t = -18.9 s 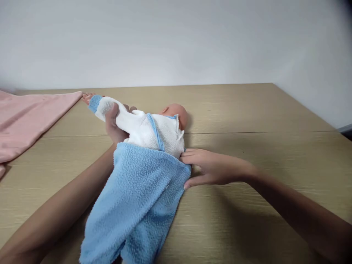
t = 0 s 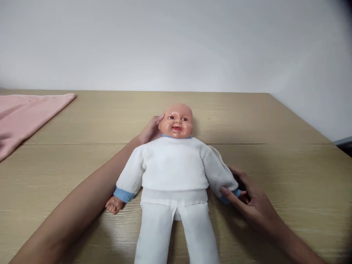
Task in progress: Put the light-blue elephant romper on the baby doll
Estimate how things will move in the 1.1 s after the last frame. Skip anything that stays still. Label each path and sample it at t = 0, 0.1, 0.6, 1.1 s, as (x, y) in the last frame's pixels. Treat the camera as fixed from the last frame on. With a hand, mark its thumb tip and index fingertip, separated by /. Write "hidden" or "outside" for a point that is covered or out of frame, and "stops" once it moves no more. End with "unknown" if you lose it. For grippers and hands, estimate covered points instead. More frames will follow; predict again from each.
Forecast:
left hand: (166, 114)/(183, 121) (167, 114)/(183, 121) (171, 141)/(169, 109) (172, 138)/(170, 114)

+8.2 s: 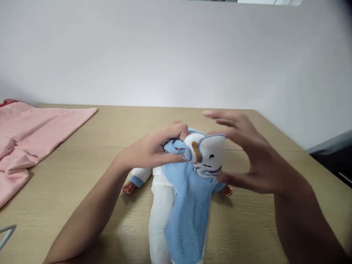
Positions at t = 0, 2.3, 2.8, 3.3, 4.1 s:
light-blue elephant romper: (190, 189) (205, 171) (194, 185) outside outside
left hand: (190, 159)/(179, 153) (192, 171)/(173, 175) (181, 176)/(176, 174) outside/(159, 263) outside/(151, 250)
right hand: (210, 177)/(203, 141) (222, 170)/(192, 142) (190, 169)/(181, 150) unknown

